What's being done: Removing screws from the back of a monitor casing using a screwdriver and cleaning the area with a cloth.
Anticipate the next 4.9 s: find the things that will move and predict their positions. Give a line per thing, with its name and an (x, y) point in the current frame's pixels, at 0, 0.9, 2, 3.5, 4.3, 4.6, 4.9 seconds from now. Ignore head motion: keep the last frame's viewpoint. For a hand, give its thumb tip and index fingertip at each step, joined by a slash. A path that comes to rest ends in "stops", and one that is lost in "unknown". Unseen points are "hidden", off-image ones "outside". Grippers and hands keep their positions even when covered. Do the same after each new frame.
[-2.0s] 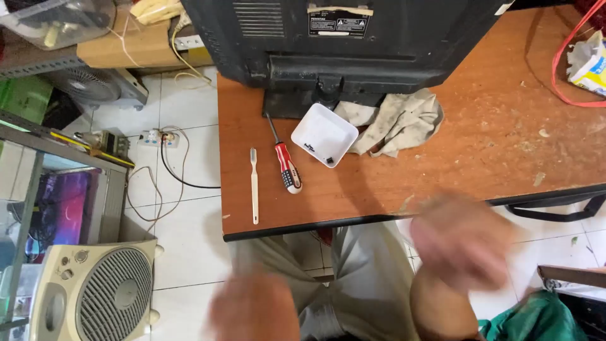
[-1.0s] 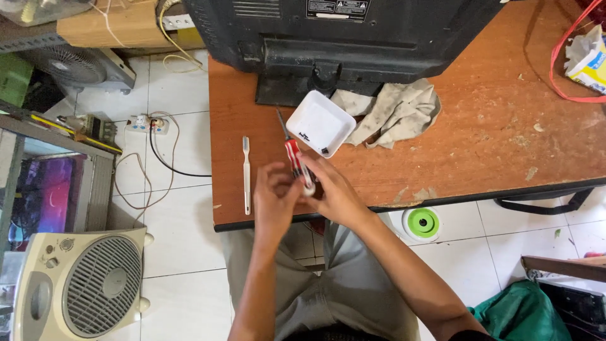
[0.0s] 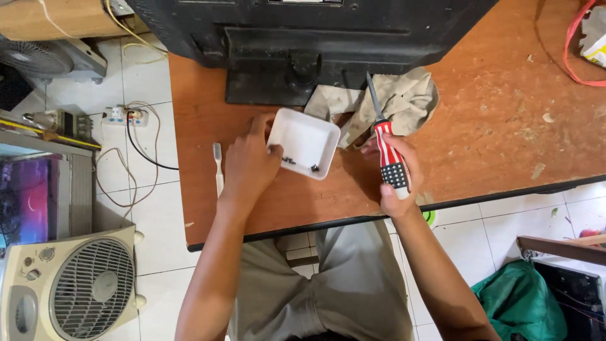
red-and-white flag-pattern screwdriver: (385, 138) (383, 116) (446, 109) (336, 144) (331, 116) stops
white square plastic screw tray: (303, 143) (290, 149) stops
left hand: (273, 147)/(274, 119) (326, 68)/(326, 48) (425, 53)/(425, 55) (278, 69)/(277, 49) (292, 64)/(279, 52) (290, 63)/(276, 59) (290, 64)/(274, 59)
right hand: (381, 182)/(387, 135) (367, 157)/(373, 125) (424, 143)/(454, 109) (336, 167)/(339, 141) (330, 147)/(338, 121) (334, 141)/(338, 122) (327, 141)/(335, 119)

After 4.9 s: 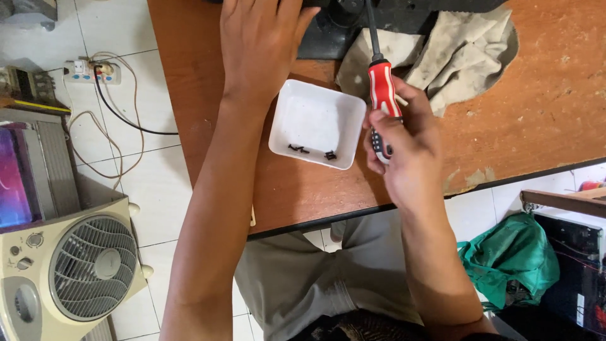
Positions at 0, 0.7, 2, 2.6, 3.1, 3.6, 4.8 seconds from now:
left hand: (318, 1)/outside outside outside outside outside outside outside
right hand: (376, 116)/(383, 84) (370, 122)/(385, 96) (385, 111)/(386, 101) (352, 119)/(375, 93) (389, 108)/(359, 96) (368, 105)/(364, 103) (365, 105)/(372, 96)

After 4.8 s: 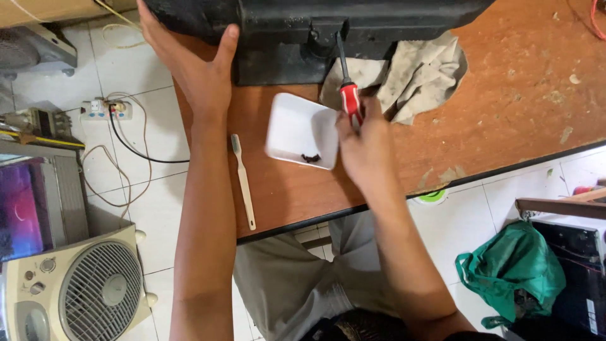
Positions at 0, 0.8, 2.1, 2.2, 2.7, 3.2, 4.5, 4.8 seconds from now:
red-and-white flag-pattern screwdriver: (348, 92) (348, 96) (361, 98) (360, 98) (355, 101) (352, 101) (351, 102) (361, 109)
white square plastic screw tray: (303, 131) (332, 153) stops
left hand: (230, 24)/(140, 5) (243, 30)/(143, 13) (325, 97)/(367, 78) (325, 96)/(366, 77) (331, 95)/(357, 82) (324, 103)/(358, 86) (330, 104)/(358, 86) (337, 106)/(362, 90)
right hand: (346, 115)/(351, 108) (344, 114)/(353, 121) (370, 113)/(352, 121) (358, 118)/(360, 123) (369, 121)/(341, 125) (368, 127)/(345, 131) (365, 136)/(340, 136) (354, 140)/(372, 120)

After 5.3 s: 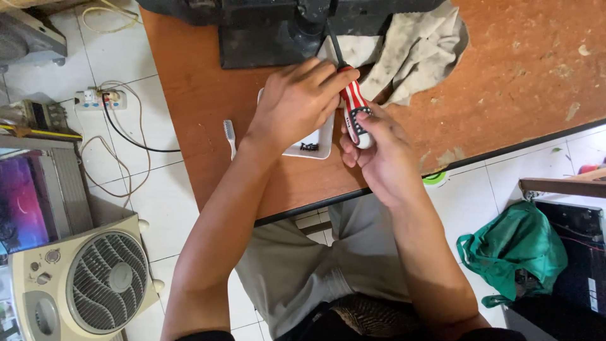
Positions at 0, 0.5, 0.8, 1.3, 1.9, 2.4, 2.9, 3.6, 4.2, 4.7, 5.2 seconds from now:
left hand: (330, 86)/(350, 75) (330, 80)/(348, 73) (332, 79)/(347, 75) (327, 86)/(347, 77) (331, 90)/(355, 75) (329, 88)/(359, 68) (326, 86)/(355, 65) (321, 79)/(345, 59) (330, 78)/(343, 69) (328, 73)/(340, 67) (322, 74)/(339, 68)
right hand: (356, 117)/(350, 110) (349, 119)/(342, 100) (348, 118)/(341, 98) (343, 121)/(344, 93) (341, 126)/(362, 88) (342, 122)/(363, 107) (345, 131)/(364, 98) (335, 124)/(341, 96) (340, 128)/(354, 94) (336, 126)/(351, 92) (336, 125)/(349, 92)

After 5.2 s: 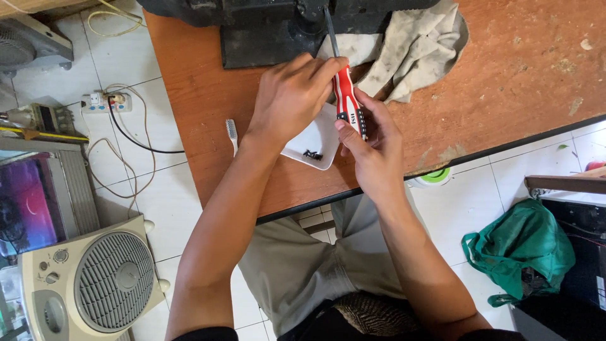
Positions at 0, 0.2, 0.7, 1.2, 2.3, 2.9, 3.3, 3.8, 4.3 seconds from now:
red-and-white flag-pattern screwdriver: (343, 81) (347, 81) (351, 81) (360, 75) (353, 96) (340, 98) stops
left hand: (323, 72)/(339, 66) (328, 76)/(346, 64) (330, 82)/(356, 63) (336, 90)/(340, 63) (308, 69)/(313, 62) (296, 51)/(300, 48) (288, 43)/(294, 41) (290, 46)/(295, 43) (293, 46)/(297, 43)
right hand: (337, 122)/(350, 89) (339, 121)/(355, 89) (364, 113)/(355, 102) (363, 121)/(385, 82) (377, 115)/(377, 80) (352, 38)/(356, 39) (325, 19)/(331, 14) (327, 22)/(329, 11) (324, 24)/(328, 10)

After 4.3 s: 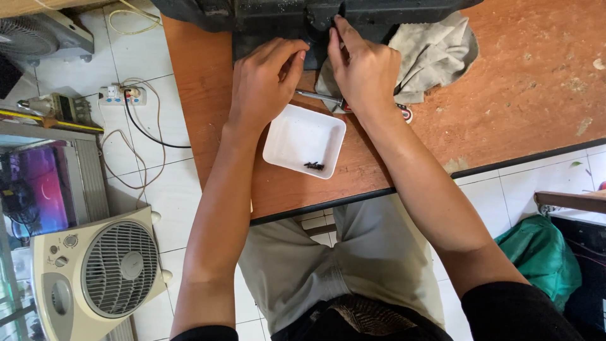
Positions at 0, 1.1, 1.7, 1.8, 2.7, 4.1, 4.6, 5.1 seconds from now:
red-and-white flag-pattern screwdriver: (345, 104) (356, 117) (355, 88) (352, 88) (354, 86) (359, 84) (352, 82) (344, 85)
left hand: (301, 53)/(305, 50) (299, 53)/(303, 50) (319, 53)/(325, 42) (321, 54)/(325, 40) (323, 70)/(346, 55) (337, 72)/(355, 60) (342, 58)/(346, 57) (339, 57)/(344, 55)
right hand: (332, 32)/(337, 18) (370, 132)/(372, 114) (353, 111)/(356, 94) (351, 112)/(355, 95) (357, 109)/(356, 94) (353, 115)/(370, 88) (349, 127)/(368, 106) (342, 133)/(342, 120)

